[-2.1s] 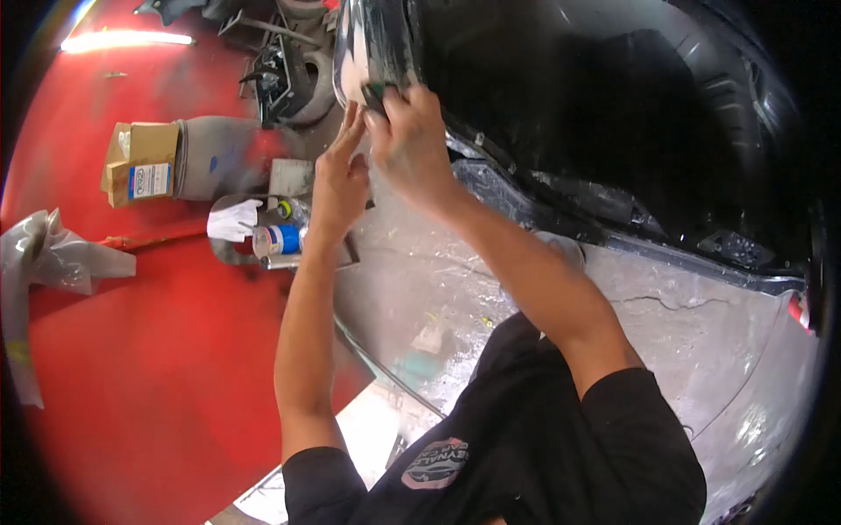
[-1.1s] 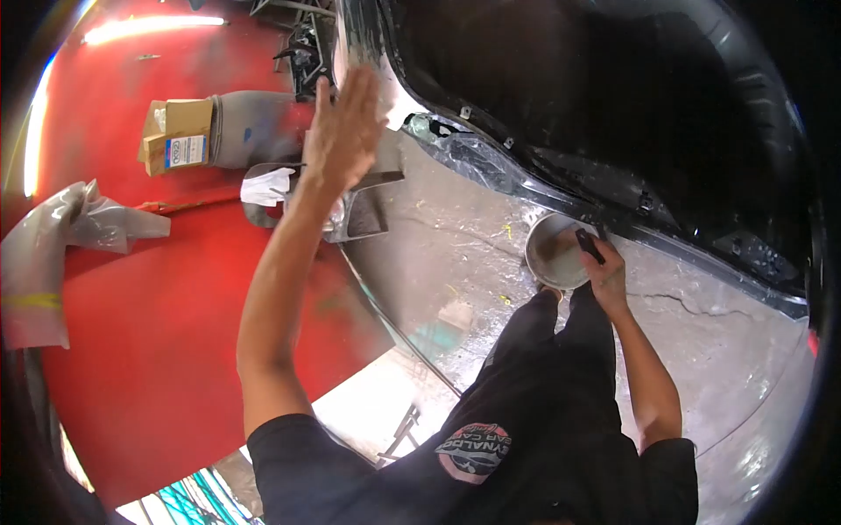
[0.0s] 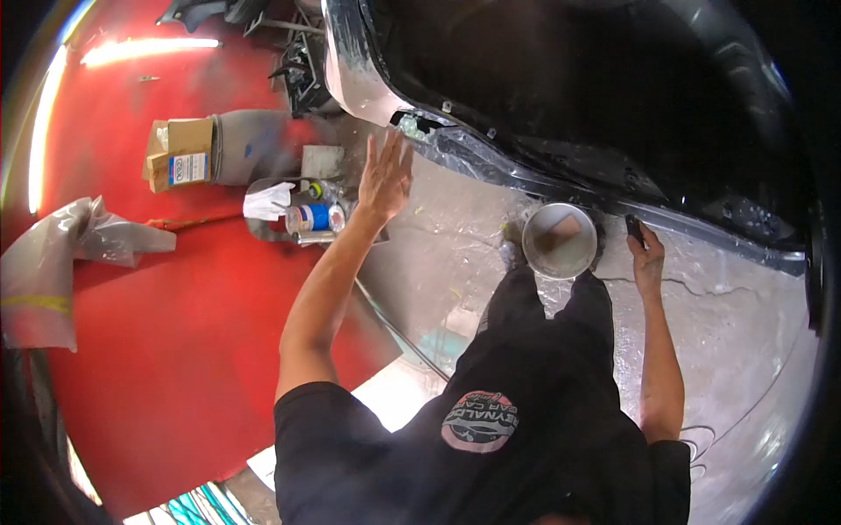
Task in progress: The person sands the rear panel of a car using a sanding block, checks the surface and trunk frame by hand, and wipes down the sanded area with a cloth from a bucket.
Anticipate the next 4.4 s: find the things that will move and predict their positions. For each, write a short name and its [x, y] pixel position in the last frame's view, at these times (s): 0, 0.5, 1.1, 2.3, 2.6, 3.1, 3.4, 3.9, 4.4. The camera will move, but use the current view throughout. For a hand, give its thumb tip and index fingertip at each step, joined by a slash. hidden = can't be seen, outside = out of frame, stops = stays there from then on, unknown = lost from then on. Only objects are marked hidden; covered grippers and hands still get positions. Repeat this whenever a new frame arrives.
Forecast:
black and green sanding block: [635, 231] [621, 270] [613, 313] hidden hidden hidden [559, 249] stops
black rubber trunk seal: [402, 96] [402, 96] [402, 96] [402, 96] [391, 63] [401, 50] [432, 38] [378, 41] [378, 35]
left hand: [406, 176]/[408, 146] [374, 102]/[362, 122] unknown
right hand: [629, 239]/[635, 223] [585, 281]/[597, 267] [591, 336]/[595, 336] [537, 236]/[552, 218] [434, 92]/[441, 67] [395, 73]/[402, 65] [436, 46]/[449, 38] [371, 82]/[373, 53] [366, 67]/[363, 37]

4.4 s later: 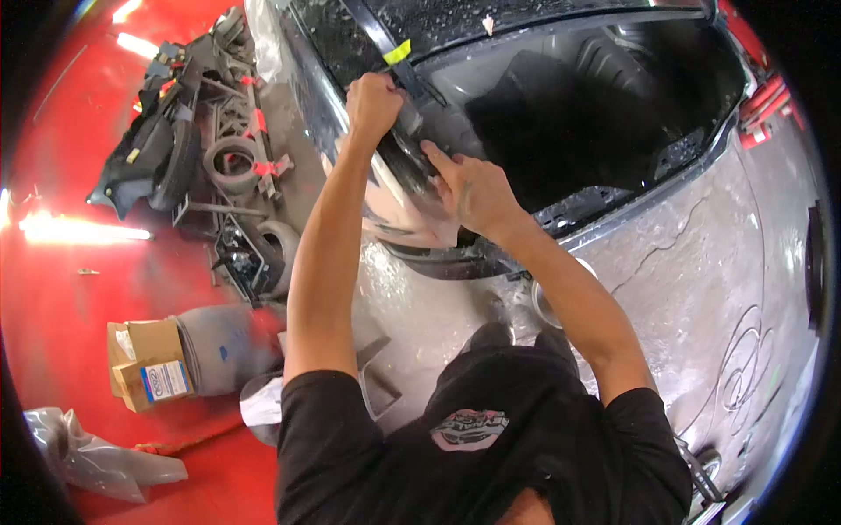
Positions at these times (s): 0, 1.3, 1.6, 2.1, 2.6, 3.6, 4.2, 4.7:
black rubber trunk seal: [418, 155] [438, 172] [438, 177] [472, 212] [485, 219] [505, 250] stops
left hand: [400, 91]/[393, 88] [401, 123]/[396, 118] [407, 171]/[408, 158] [522, 238]/[490, 238] [520, 228]/[513, 229] [517, 238]/[511, 242] [509, 226]/[510, 232] [506, 234]/[507, 238]
right hand: [440, 182]/[428, 151] [425, 160]/[426, 152] [422, 149]/[428, 142] [475, 192]/[456, 205] [476, 194]/[461, 211] [494, 228]/[488, 228] [502, 229]/[494, 236] [502, 227]/[488, 239]

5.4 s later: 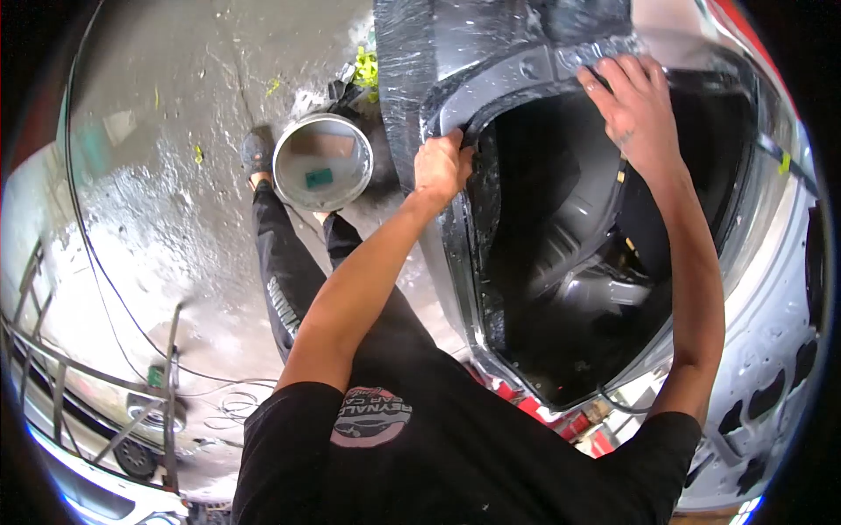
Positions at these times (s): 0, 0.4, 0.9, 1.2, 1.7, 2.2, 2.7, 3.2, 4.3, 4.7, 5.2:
black rubber trunk seal: [532, 94] [460, 164] [463, 154] [465, 161] [458, 180] [457, 186] [464, 204] [463, 204] [463, 206] [464, 208] [470, 208]
left hand: [469, 151]/[456, 148] [471, 133]/[454, 133] [473, 112]/[458, 117] [481, 114]/[457, 120] [460, 157]/[444, 165] [459, 156]/[441, 168] [471, 191]/[454, 204] [467, 192]/[451, 203] [457, 193]/[455, 198] [462, 197]/[454, 205] [473, 193]/[463, 207]
right hand: [601, 94]/[584, 70] [468, 226]/[484, 201] [445, 225]/[472, 202] [449, 225]/[473, 201] [454, 226]/[470, 203] [453, 227]/[470, 208] [457, 226]/[464, 215] [455, 226]/[464, 213] [454, 230]/[463, 221] [457, 233]/[470, 222] [460, 229]/[475, 219]

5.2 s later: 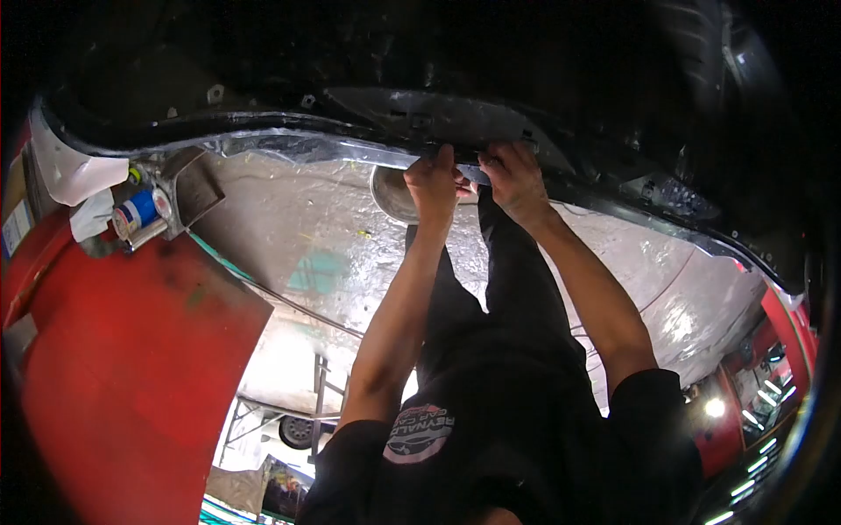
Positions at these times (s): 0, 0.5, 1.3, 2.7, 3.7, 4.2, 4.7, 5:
black rubber trunk seal: [465, 155] [436, 145] [498, 159] [421, 140] [357, 123] [317, 114] [263, 102] [263, 93]
left hand: [446, 145]/[453, 166] [419, 138]/[428, 157] [476, 151]/[474, 173] [370, 130]/[376, 152] [280, 128]/[281, 145] [222, 106]/[221, 133] [161, 137]/[171, 173] [151, 129]/[154, 161]
right hand: [487, 173]/[482, 157] [458, 166]/[451, 150] [556, 188]/[556, 181] [500, 172]/[491, 154] [482, 170]/[477, 153] [485, 166]/[478, 152] [484, 175]/[475, 150] [486, 174]/[479, 154]

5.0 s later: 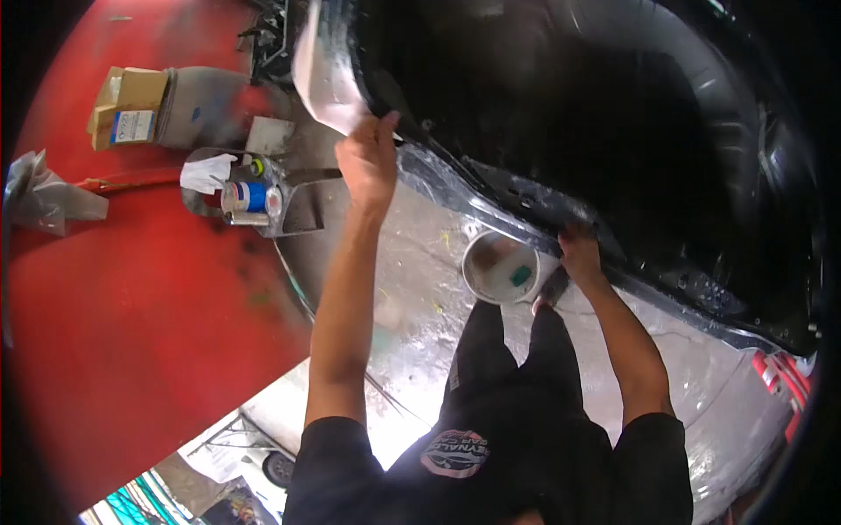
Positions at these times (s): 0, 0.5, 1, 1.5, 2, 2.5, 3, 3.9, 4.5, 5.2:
black rubber trunk seal: [427, 144] [433, 132] [391, 132] [382, 119] [420, 124] stops
left hand: [393, 118]/[382, 137] [375, 93]/[356, 112] [364, 34]/[346, 43] outside [336, 44]/[340, 29] [307, 45]/[302, 35] [304, 48]/[307, 38] [252, 30]/[245, 29] [291, 44]/[281, 40] [285, 47]/[280, 48]
right hand: [563, 255]/[560, 238] [565, 249]/[564, 238] [560, 247]/[559, 243] [558, 248]/[559, 243] [513, 286]/[515, 277] [502, 269]/[507, 262] [493, 276]/[497, 270] [506, 265]/[514, 260] [498, 278]/[504, 273] [502, 281]/[519, 277]

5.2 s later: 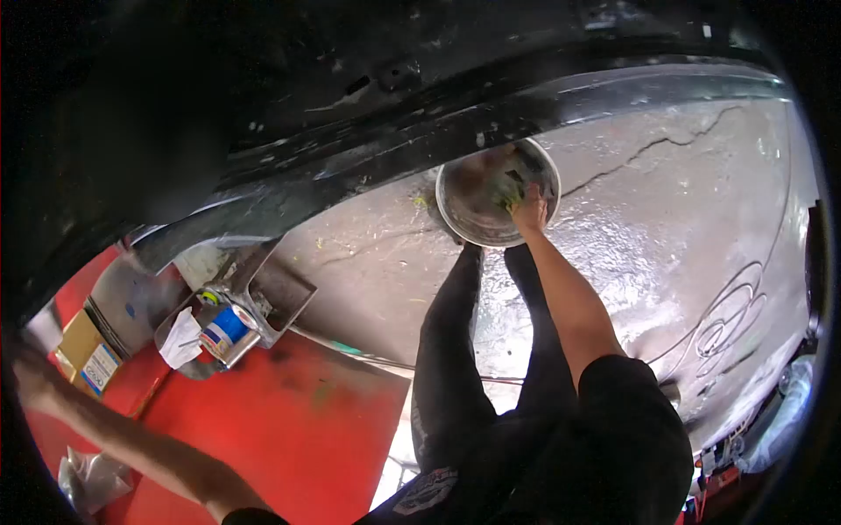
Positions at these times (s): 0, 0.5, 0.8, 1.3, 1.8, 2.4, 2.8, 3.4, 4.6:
yellow-green cloth: [507, 198] [519, 230] [515, 247] [520, 229] [497, 229] [494, 214] [495, 208] [156, 477] hidden
right hand: [516, 204]/[532, 181] [520, 225]/[522, 211] [525, 251]/[522, 239] [549, 230]/[544, 226] [518, 202]/[530, 177] [536, 198]/[540, 176] [565, 238]/[567, 221] [612, 298]/[612, 280] [587, 416]/[596, 397]

